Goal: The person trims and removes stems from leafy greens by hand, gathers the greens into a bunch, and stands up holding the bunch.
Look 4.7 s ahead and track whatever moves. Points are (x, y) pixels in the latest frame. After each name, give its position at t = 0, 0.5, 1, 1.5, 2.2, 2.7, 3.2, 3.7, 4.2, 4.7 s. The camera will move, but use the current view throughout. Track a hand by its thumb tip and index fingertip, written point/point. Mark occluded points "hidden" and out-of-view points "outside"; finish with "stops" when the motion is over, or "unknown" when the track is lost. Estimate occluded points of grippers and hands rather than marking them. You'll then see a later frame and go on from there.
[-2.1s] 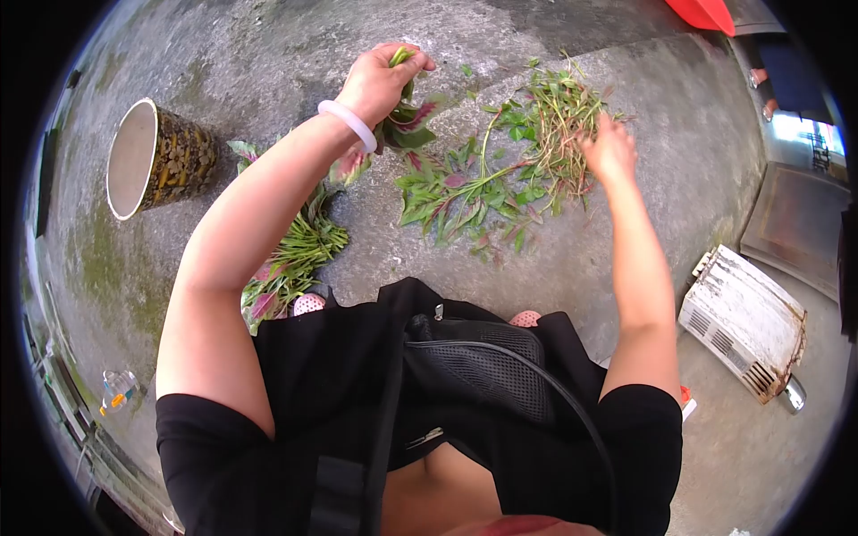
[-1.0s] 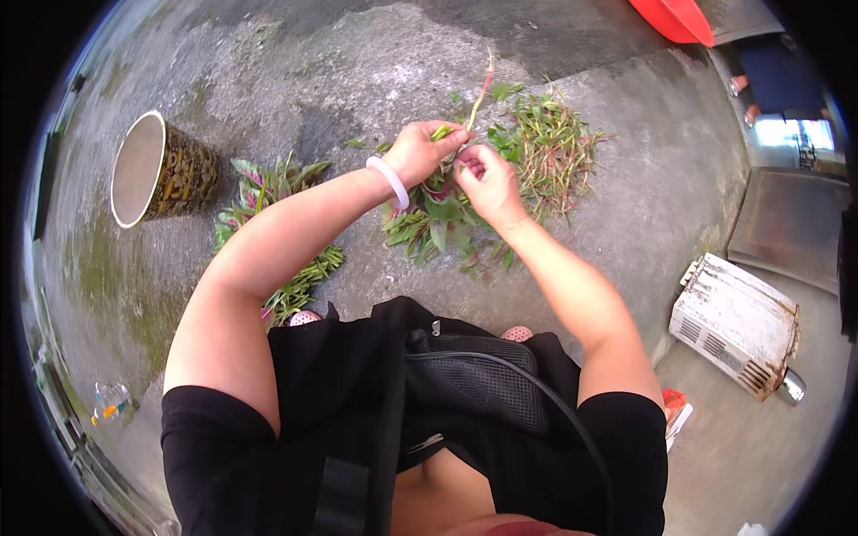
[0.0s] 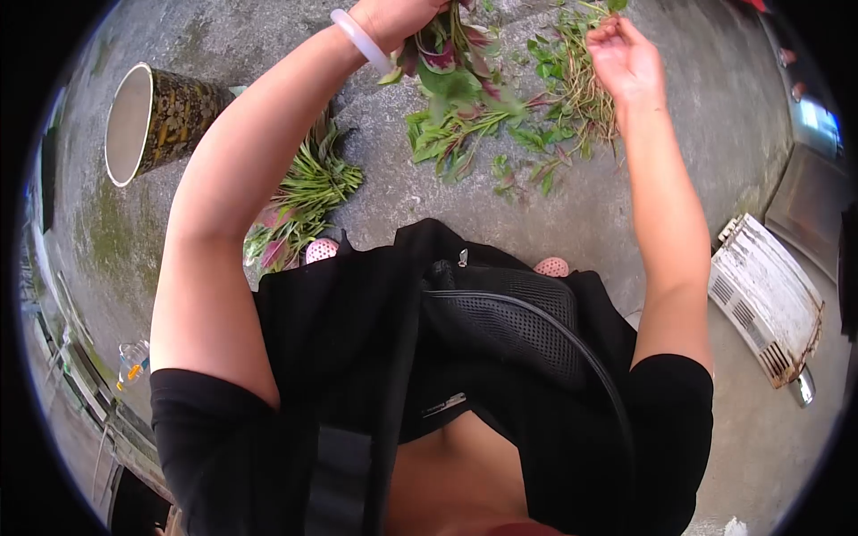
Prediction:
small handful of green and purple leafy greens: (442, 47) (413, 60) (443, 84) (447, 81) (418, 107) (402, 89) (423, 88) (433, 104) (412, 103) hidden
left hand: outside (462, 1)/(455, 7) (489, 74)/(502, 60) outside/(488, 7) (486, 68)/(485, 61) (457, 42)/(449, 42) (464, 19)/(457, 28) (514, 70)/(516, 57) (491, 65)/(485, 55) unknown
right hand: (615, 19)/(611, 22) (540, 99)/(533, 95) (532, 75)/(528, 74) (577, 42)/(570, 45) (524, 99)/(523, 89) (524, 72)/(518, 66) (585, 143)/(581, 139) (534, 91)/(531, 82) (532, 79)/(531, 78) unknown

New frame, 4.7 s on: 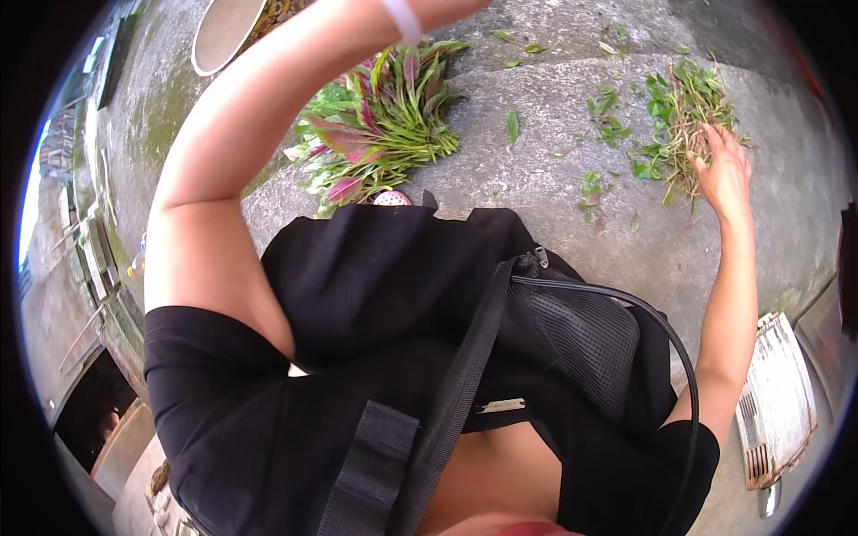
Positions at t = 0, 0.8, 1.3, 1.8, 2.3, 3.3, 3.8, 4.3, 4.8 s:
large bunch of green and purple leafy greens: (379, 123) (380, 108) (385, 84) (371, 101) (367, 97) (352, 111) (344, 117) (347, 112) (417, 95)

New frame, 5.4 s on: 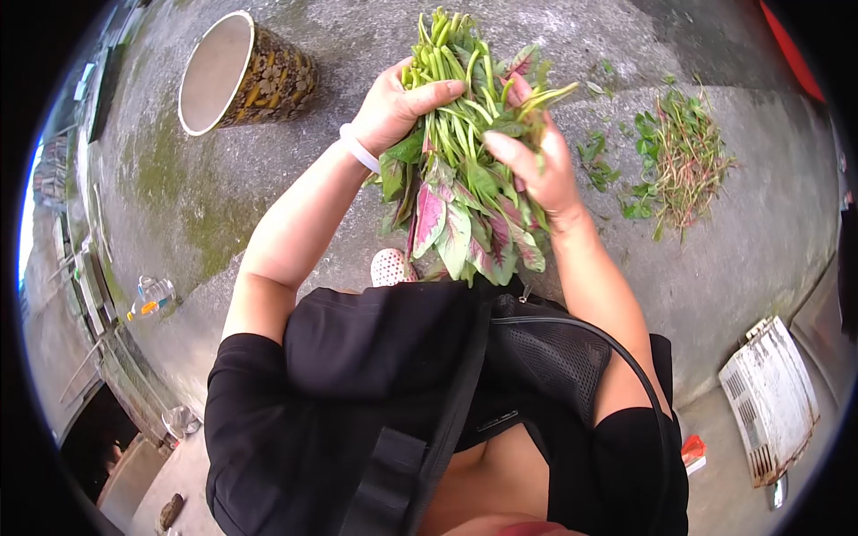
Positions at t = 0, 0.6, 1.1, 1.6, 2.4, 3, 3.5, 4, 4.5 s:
large bunch of green and purple leafy greens: (459, 154) (460, 171) (472, 189) (478, 188) (475, 186) (439, 139) (339, 32) outside hidden
left hand: (462, 86)/(464, 69) (455, 114)/(468, 83) (478, 143)/(497, 91) (484, 139)/(505, 85) (477, 127)/(487, 86) (348, 35)/(383, 29) (215, 4)/outside unknown
right hand: (489, 139)/(515, 77) (505, 117)/(484, 92) (501, 138)/(477, 109) (535, 122)/(520, 84) (575, 103)/(572, 99) (675, 121)/(680, 122) (703, 225)/(704, 220) (699, 384)/(712, 371) (673, 509)/(673, 501)

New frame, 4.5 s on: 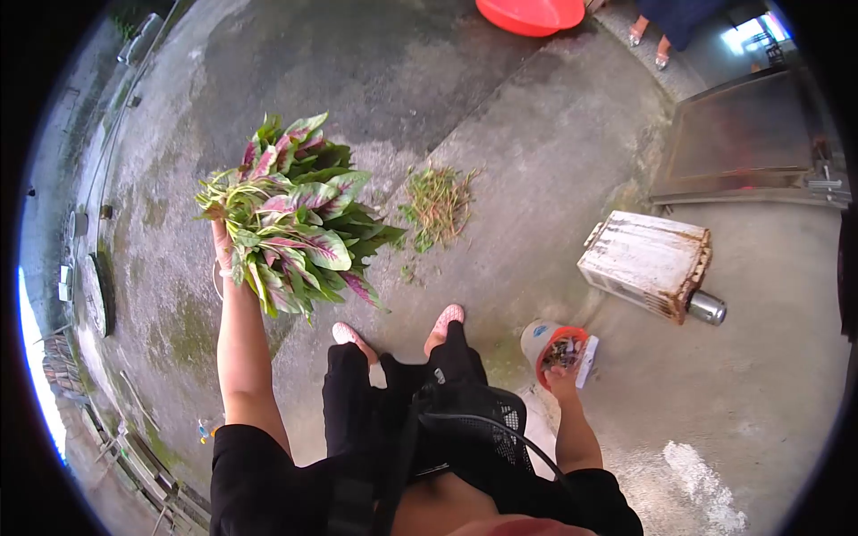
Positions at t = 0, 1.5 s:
large bunch of green and purple leafy greens: (292, 217) outside
left hand: (210, 208)/(236, 184) outside
right hand: (546, 372)/(551, 369) (691, 45)/(687, 48)

